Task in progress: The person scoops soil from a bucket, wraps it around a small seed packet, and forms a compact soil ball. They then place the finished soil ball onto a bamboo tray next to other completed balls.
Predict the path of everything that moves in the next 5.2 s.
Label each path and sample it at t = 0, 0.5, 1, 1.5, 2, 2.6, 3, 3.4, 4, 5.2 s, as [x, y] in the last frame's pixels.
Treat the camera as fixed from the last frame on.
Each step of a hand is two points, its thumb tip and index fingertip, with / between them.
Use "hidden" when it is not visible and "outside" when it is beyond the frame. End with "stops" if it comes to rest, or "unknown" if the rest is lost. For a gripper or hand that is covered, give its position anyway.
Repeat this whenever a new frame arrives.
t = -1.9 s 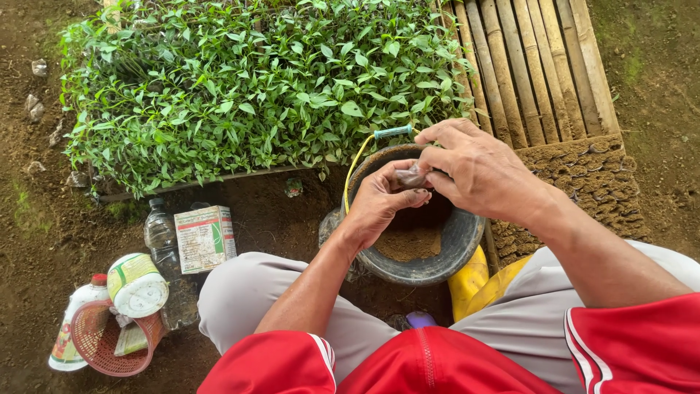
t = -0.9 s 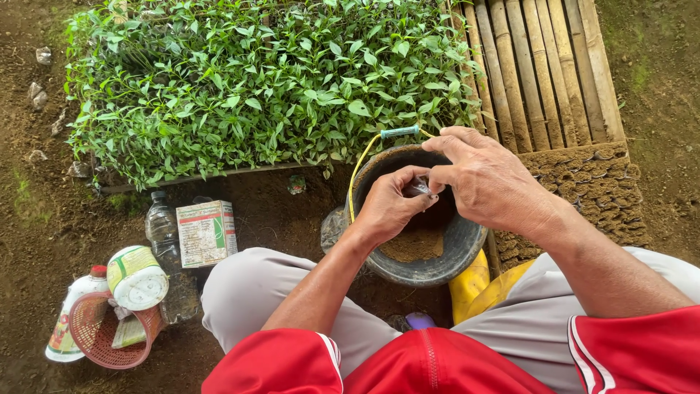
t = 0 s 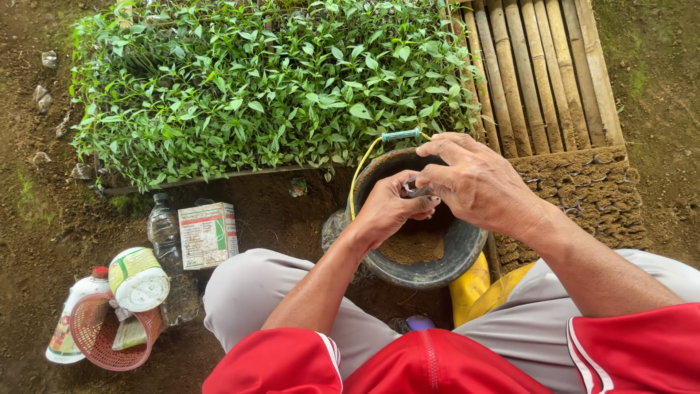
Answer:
small clear plastic seedling bag: [416, 189] [420, 187] [398, 170] [405, 174] [405, 175] [403, 174] [423, 196] [427, 201] [431, 201] [434, 200]
left hand: [434, 203]/[434, 184] [435, 203]/[436, 178] [417, 188]/[412, 159] [423, 191]/[414, 159] [422, 189]/[417, 160] [420, 188]/[417, 164] [433, 210]/[434, 189] [436, 216]/[436, 195] [440, 218]/[440, 195] [445, 217]/[445, 193]
right hand: [430, 180]/[429, 183] [453, 164]/[429, 176] [403, 220]/[398, 199] [374, 223]/[379, 212] [380, 221]/[373, 224] [461, 149]/[452, 172] [498, 108]/[480, 136] [474, 113]/[463, 147] [475, 114]/[474, 157] [478, 114]/[469, 158]

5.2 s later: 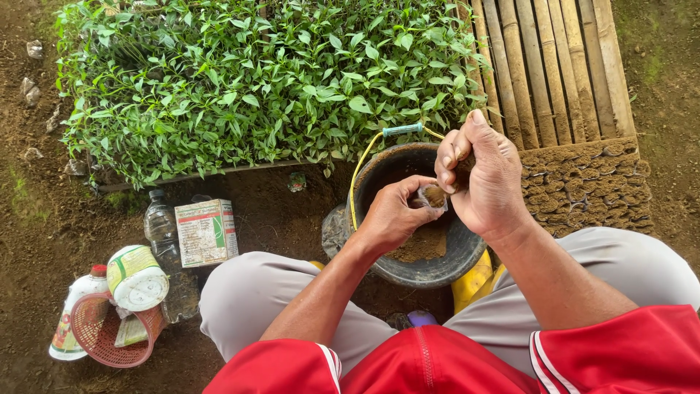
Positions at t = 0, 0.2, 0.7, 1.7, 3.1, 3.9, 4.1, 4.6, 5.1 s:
small clear plastic seedling bag: [431, 197] [431, 196] [434, 197] [435, 197] [431, 184] [435, 193] [433, 191] [430, 182] [433, 183]
left hand: [442, 215]/[443, 190] [441, 215]/[440, 190] [442, 216]/[444, 190] [442, 218]/[446, 193] [440, 206]/[441, 179] [442, 213]/[442, 189] [441, 213]/[443, 190] [439, 203]/[427, 196] [441, 204]/[440, 188]
right hand: [477, 112]/[466, 158] [480, 112]/[468, 160] [479, 112]/[461, 157] [479, 112]/[464, 162] [450, 127]/[454, 173] [470, 110]/[466, 165] [467, 111]/[460, 167] [466, 177]/[435, 177] [466, 177]/[443, 182]

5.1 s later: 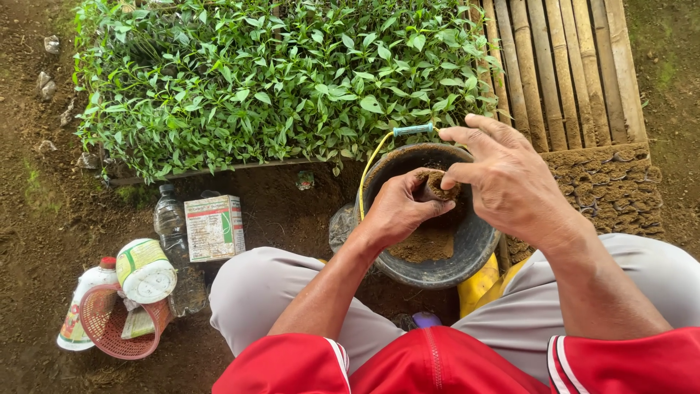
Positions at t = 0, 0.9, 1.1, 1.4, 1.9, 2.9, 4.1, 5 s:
small clear plastic seedling bag: [440, 186] [437, 182] [438, 183] [442, 184] [436, 187] outside hidden hidden
left hand: [447, 207]/[447, 191] [444, 204]/[447, 166] [441, 208]/[439, 152] [444, 206]/[442, 160] [438, 206]/[442, 161] [413, 208]/[408, 178] [399, 218]/[397, 195] [413, 226]/[414, 191]
right hand: [473, 180]/[450, 185] [472, 192]/[437, 161] [447, 207]/[436, 169] [442, 198]/[442, 175] [434, 201]/[437, 179] outside [623, 274]/[615, 270] [659, 228]/[679, 198]

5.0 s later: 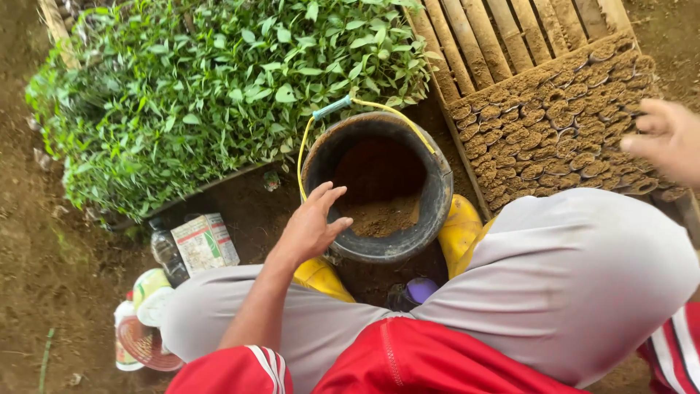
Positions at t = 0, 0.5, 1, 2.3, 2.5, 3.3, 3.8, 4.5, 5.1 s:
small clear plastic seedling bag: hidden hidden hidden [356, 193] [343, 180] [340, 176] [339, 177] [329, 173] [329, 178]
left hand: [346, 224]/[341, 189] [337, 220]/[333, 189] [341, 212]/[337, 181] [347, 198]/[353, 191] [328, 181]/[334, 170] [330, 174]/[340, 175] [328, 175]/[337, 178] [319, 171]/[326, 174] [321, 174]/[324, 175]
right hand: [629, 148]/[650, 105] [387, 182]/[389, 186] [397, 225]/[400, 216] [357, 189]/[360, 186] [350, 170]/[357, 181] [353, 162]/[351, 167] [350, 173]/[349, 173] [352, 165]/[343, 165] [344, 169]/[339, 169]

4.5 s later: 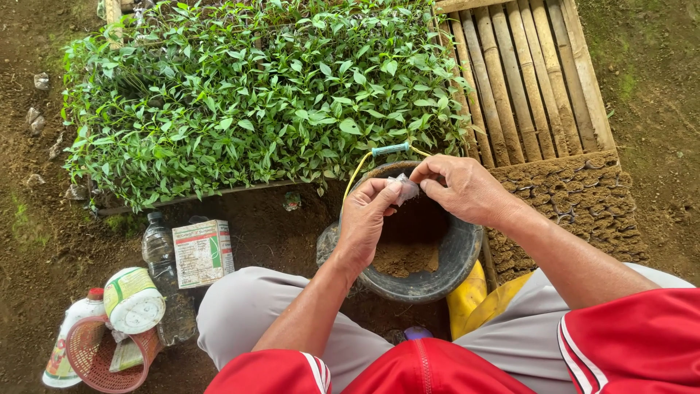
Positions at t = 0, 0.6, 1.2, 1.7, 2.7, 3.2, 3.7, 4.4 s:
small clear plastic seedling bag: [405, 189] [407, 194] [405, 190] [404, 188] [409, 189] [414, 178] [417, 191] [408, 176]
left hand: [399, 185]/[400, 190] [409, 187]/[406, 189] [401, 191]/[395, 193] [404, 190]/[397, 192] [401, 189]/[396, 189] [389, 183]/[394, 173] [411, 193]/[410, 189] [409, 192]/[404, 189]
right hand: [429, 187]/[418, 185] [421, 189]/[413, 188] [418, 186]/[408, 182] [412, 188]/[410, 182] [423, 182]/[419, 187] [426, 176]/[421, 184] [427, 190]/[416, 192] [416, 179]/[414, 183]

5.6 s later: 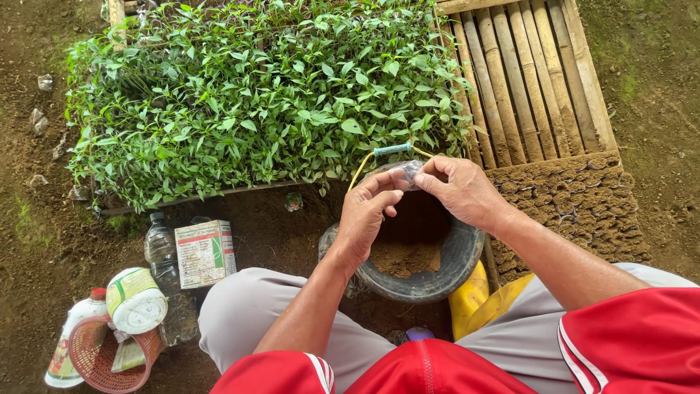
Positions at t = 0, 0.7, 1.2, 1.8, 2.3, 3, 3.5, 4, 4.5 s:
right hand: [419, 180]/[419, 184] [422, 168]/[419, 172] [416, 183]/[418, 188] [410, 183]/[409, 187] [370, 240]/[375, 231] [389, 252]/[388, 260] [415, 197]/[419, 203] [440, 170]/[430, 187] [434, 171]/[427, 189]

